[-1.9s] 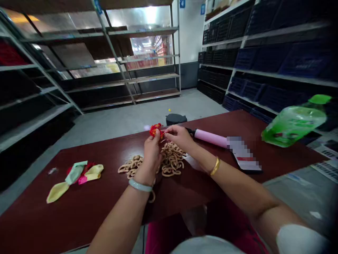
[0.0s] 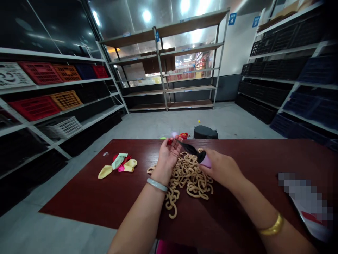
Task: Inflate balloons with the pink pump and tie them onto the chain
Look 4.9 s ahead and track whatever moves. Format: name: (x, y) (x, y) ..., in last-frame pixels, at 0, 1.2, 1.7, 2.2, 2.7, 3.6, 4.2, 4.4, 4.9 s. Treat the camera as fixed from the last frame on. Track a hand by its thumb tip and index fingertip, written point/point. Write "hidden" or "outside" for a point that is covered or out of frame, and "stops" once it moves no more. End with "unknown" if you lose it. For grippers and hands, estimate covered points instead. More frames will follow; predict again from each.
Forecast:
red balloon with gold print: (170, 142) (178, 143) (176, 142) (175, 146) (172, 144) (176, 143) (172, 147) (169, 151) (139, 140)
left hand: (170, 139)/(171, 140) (188, 142)/(191, 144) (175, 136)/(185, 138) (187, 141)/(191, 138) (181, 138)/(181, 133) (183, 139)/(187, 142) (181, 140)/(183, 149) (178, 140)/(181, 152) (149, 133)/(156, 142)
right hand: (200, 163)/(202, 150) (200, 164)/(201, 151) (199, 165)/(200, 151) (200, 164)/(200, 150) (200, 166)/(200, 151) (199, 163)/(201, 150) (198, 166)/(198, 153) stops

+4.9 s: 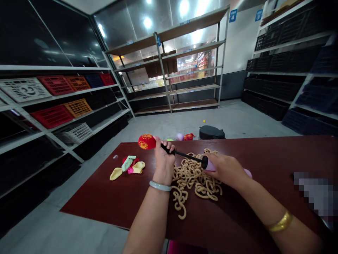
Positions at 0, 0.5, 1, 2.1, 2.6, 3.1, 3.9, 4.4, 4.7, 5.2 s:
red balloon with gold print: (147, 142) (167, 142) (146, 140) (136, 143) (163, 145) (134, 141) (158, 141) (148, 144) (164, 144) (133, 142)
left hand: (156, 135)/(162, 144) (180, 139)/(185, 148) (163, 134)/(165, 146) (155, 134)/(160, 147) (180, 140)/(187, 154) (155, 133)/(159, 146) (178, 137)/(182, 151) (170, 137)/(172, 149) (185, 142)/(190, 155) (153, 133)/(158, 145)

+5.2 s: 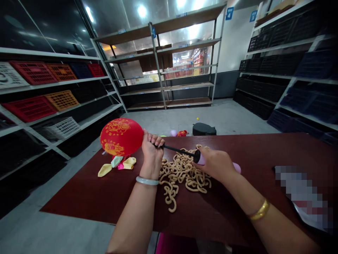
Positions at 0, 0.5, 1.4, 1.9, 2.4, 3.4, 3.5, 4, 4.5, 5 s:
red balloon with gold print: (122, 137) (153, 140) (153, 141) (117, 136) (152, 141) (151, 140) (150, 140) (117, 133) (147, 139) (119, 135)
left hand: (144, 128)/(149, 141) (176, 138)/(182, 151) (178, 138)/(183, 152) (147, 128)/(148, 140) (176, 138)/(182, 152) (175, 137)/(181, 150) (177, 137)/(182, 152) (150, 127)/(152, 140) (174, 137)/(179, 149) (155, 129)/(156, 142)
right hand: (196, 161)/(199, 148) (194, 164)/(197, 155) (195, 165)/(197, 153) (195, 161)/(199, 147) (195, 165)/(197, 152) (195, 164)/(198, 151) (195, 165)/(198, 152) (194, 162)/(199, 149) (196, 163)/(199, 149) (194, 161)/(199, 152)

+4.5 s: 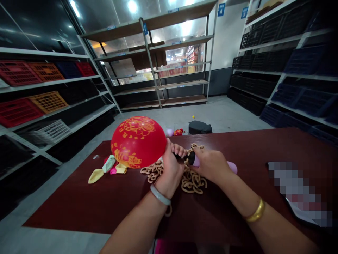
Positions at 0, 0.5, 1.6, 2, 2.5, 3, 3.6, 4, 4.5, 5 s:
red balloon with gold print: (138, 142) (107, 140) (111, 138) (135, 140) (114, 133) (139, 137) (105, 136) (136, 140) (129, 136) (125, 138)
pink hand pump: (203, 162) (201, 159) (209, 149) (207, 153) (207, 153) (207, 157) (208, 153) (208, 155) (205, 156) (210, 155)
left hand: (167, 138)/(173, 151) (147, 131)/(149, 145) (147, 131)/(149, 142) (167, 135)/(172, 148) (149, 130)/(152, 143) (171, 136)/(176, 149) (144, 129)/(148, 141) (168, 136)/(172, 148) (161, 134)/(165, 146) (159, 134)/(164, 146)
right hand: (192, 164)/(194, 149) (189, 162)/(194, 152) (197, 154)/(200, 142) (195, 157)/(198, 147) (195, 157)/(200, 147) (193, 159)/(198, 148) (195, 157)/(200, 147) (195, 159)/(199, 149) (193, 159)/(197, 149) (197, 158)/(201, 148)

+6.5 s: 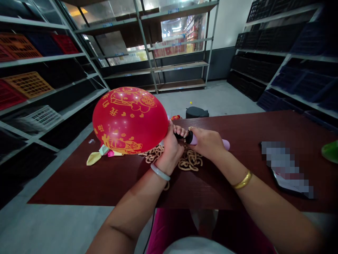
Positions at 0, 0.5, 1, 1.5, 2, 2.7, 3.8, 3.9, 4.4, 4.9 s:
red balloon with gold print: (130, 120) (89, 116) (133, 116) (95, 122) (129, 120) (124, 126) (216, 96) (214, 89) (222, 91) (209, 82)
pink hand pump: (201, 140) (203, 136) (201, 140) (202, 136) (202, 139) (206, 135) (241, 144) stops
left hand: (172, 119)/(176, 132) (138, 112)/(141, 124) (172, 120)/(176, 133) (137, 113)/(141, 125) (168, 119)/(172, 131) (158, 119)/(163, 125) (200, 137)/(195, 143) (204, 137)/(201, 145) (196, 129)/(197, 133) (196, 135)/(195, 139)
right hand: (187, 142)/(191, 131) (192, 139)/(198, 130) (187, 143)/(191, 131) (190, 141)/(195, 130) (189, 142)/(193, 130) (194, 137)/(196, 125) (198, 129)/(190, 130) (200, 127)/(192, 129) (197, 126)/(193, 124) (191, 124)/(189, 125)

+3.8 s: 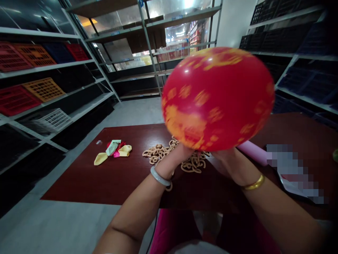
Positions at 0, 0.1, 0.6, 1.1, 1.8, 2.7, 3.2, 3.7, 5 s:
red balloon with gold print: (218, 99) (216, 92) (223, 95) (211, 86) (169, 104) (163, 98) (170, 101) (171, 97) (180, 99)
tan rope chain: (181, 157) (181, 157) (181, 157) (181, 157) (180, 156) (168, 157) (175, 158) (161, 160) (176, 158)
left hand: (202, 139)/(198, 145) (206, 139)/(204, 147) (199, 131)/(199, 135) (199, 137)/(197, 141) (161, 117)/(162, 121) (167, 118)/(168, 122) (175, 122)/(176, 125) (175, 125)/(177, 125) (184, 129)/(181, 129)
right hand: (200, 132)/(193, 132) (202, 129)/(195, 131) (200, 128)/(195, 127) (193, 126)/(192, 127) (184, 136)/(183, 136) (179, 113)/(176, 115) (176, 127)/(176, 127) (160, 111)/(160, 113) unknown

